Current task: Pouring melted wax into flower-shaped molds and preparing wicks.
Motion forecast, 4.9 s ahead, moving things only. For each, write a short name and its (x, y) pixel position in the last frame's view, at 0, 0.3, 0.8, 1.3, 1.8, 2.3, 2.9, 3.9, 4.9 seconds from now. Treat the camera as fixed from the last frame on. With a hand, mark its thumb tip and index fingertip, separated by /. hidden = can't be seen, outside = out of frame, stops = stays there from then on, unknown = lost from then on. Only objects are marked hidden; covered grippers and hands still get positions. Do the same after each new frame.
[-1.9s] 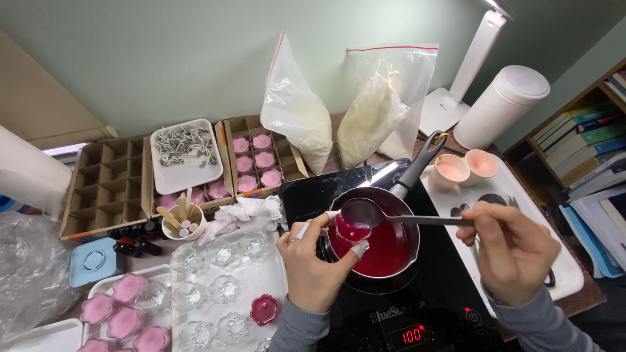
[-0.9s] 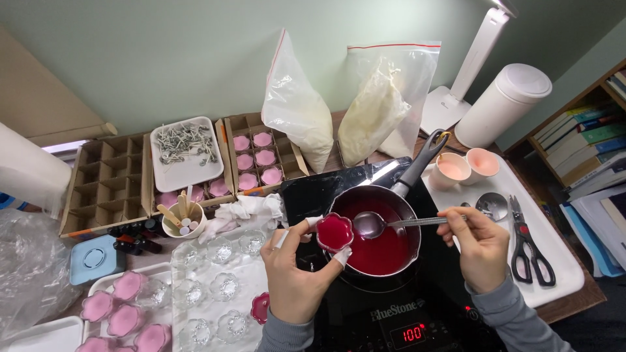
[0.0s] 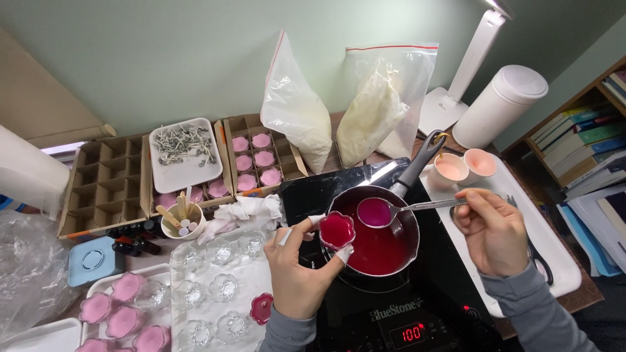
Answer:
metal spoon: (409, 207) (411, 201) (398, 211) (401, 227) (410, 203) (406, 221) (407, 219) (402, 218) (374, 233)
flower-shaped glass mold: (336, 230) (346, 228) (352, 230) (349, 231) (348, 231) (344, 233) (339, 235) (351, 239) (314, 251)
left hand: (349, 253)/(323, 222) (358, 251)/(332, 219) (364, 251)/(337, 220) (362, 251)/(336, 219) (359, 251)/(334, 218) (355, 254)/(331, 222) (353, 256)/(328, 225) (362, 256)/(337, 220) (327, 269)/(300, 235)
right hand: (475, 195)/(463, 195) (485, 183)/(470, 184) (475, 194)/(460, 194) (490, 234)/(481, 228) (479, 194)/(461, 195) (458, 216)/(448, 213) (467, 209)/(455, 208) (481, 205)/(467, 204) (456, 237)/(440, 234)

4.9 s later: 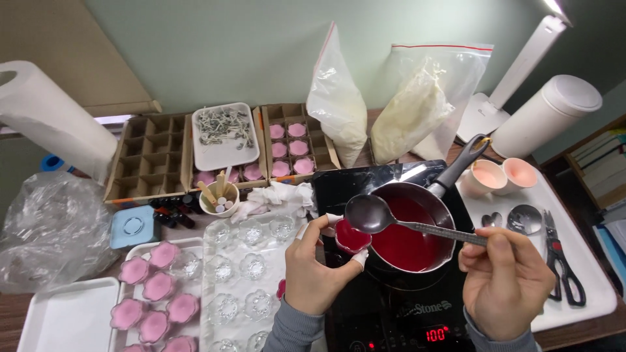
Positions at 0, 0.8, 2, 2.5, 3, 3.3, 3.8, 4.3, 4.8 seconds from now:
metal spoon: (411, 226) (340, 241) (339, 258) (328, 264) (316, 266) (313, 266) (314, 266) (321, 261) (318, 247)
flower-shaped glass mold: (352, 236) (281, 244) (290, 249) (291, 251) (288, 253) stops
left hand: (363, 255)/(339, 219) (288, 267)/(268, 234) (291, 269)/(282, 237) (295, 271)/(284, 243) (289, 274)/(282, 243) (287, 275)/(280, 246) (287, 273)/(280, 245) (283, 274)/(278, 243) (271, 239)/(279, 231)
right hand: (499, 236)/(482, 232) (403, 249)/(393, 243) (390, 268)/(382, 264) (368, 279)/(365, 272) (353, 280)/(350, 277) (348, 284)/(346, 281) (349, 282)/(345, 279) (362, 275)/(357, 269) (355, 265)/(352, 258)

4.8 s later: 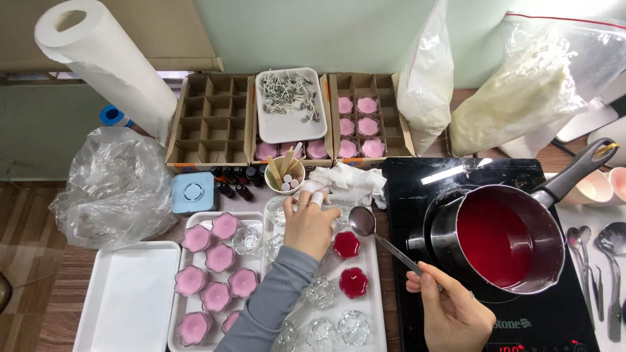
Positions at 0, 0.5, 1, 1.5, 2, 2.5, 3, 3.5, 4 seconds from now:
metal spoon: (385, 244) (382, 239) (397, 240) (432, 262) (535, 256) (516, 253) (506, 253) (506, 247) (566, 228)
flower-shaped glass mold: (343, 213) (342, 213) (350, 220) (384, 265) (407, 272) (450, 278) (465, 268) (475, 264) (531, 248)
left hand: (328, 226)/(337, 217) (333, 218)/(336, 217) (343, 238)/(344, 226) (380, 284)/(365, 277) (394, 286)/(359, 244) (439, 296)/(415, 249) (449, 287)/(430, 243) (455, 284)/(435, 239) (496, 268)/(476, 216)
right hand: (429, 272)/(425, 264) (422, 267)/(420, 258) (452, 283)/(450, 272) (524, 297)/(512, 287) outside/(620, 296) (604, 273)/(581, 263) (582, 263)/(565, 255) (594, 263)/(573, 254) outside

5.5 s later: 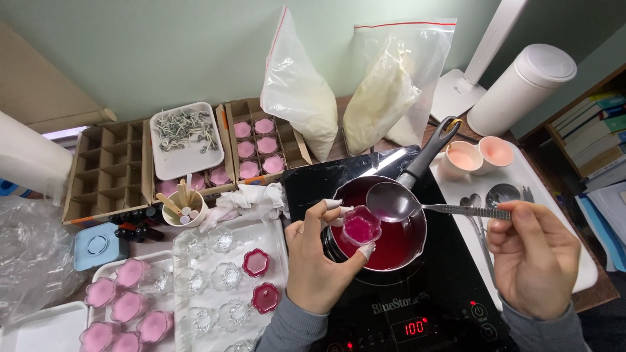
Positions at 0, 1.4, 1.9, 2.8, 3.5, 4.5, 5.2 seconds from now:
metal spoon: (434, 207) (402, 226) (432, 204) (416, 232) (425, 208) (396, 229) (426, 197)
flower-shaped glass mold: (360, 226) (331, 245) (357, 230) (361, 228) (348, 231) (339, 233) (357, 226)
left hand: (367, 250)/(332, 204) (343, 265)/(302, 224) (365, 250)/(333, 208) (368, 250)/(331, 202) (355, 254)/(319, 209) (350, 256)/(309, 212) (364, 248)/(331, 204)
right hand: (525, 211)/(508, 212) (469, 220)/(456, 217) (519, 194)/(502, 198) (510, 244)/(503, 238) (501, 210)/(488, 205) (457, 218)/(444, 217) (509, 186)/(493, 186)

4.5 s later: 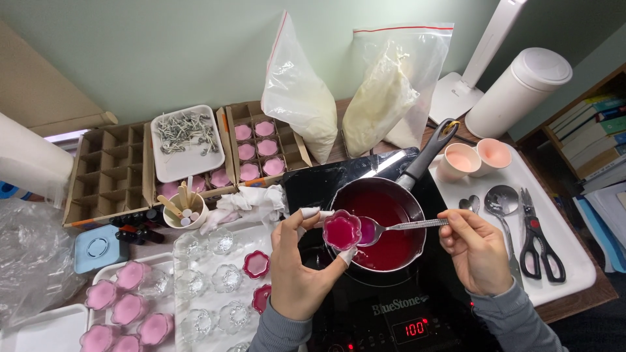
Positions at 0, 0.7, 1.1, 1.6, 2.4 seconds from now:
metal spoon: (397, 227) (426, 195) (414, 206) (412, 224) (400, 227)
flower-shaped glass mold: (341, 230) (358, 223) (362, 222) (358, 224) (331, 233)
left hand: (352, 253)/(311, 209) (365, 244)/(333, 201) (369, 241)/(334, 195) (362, 244)/(325, 198) (342, 253)/(299, 217)
right hand: (456, 216)/(444, 215) (508, 183)/(492, 184) (495, 197)/(481, 198) (512, 235)/(503, 227) (455, 217)/(444, 214)

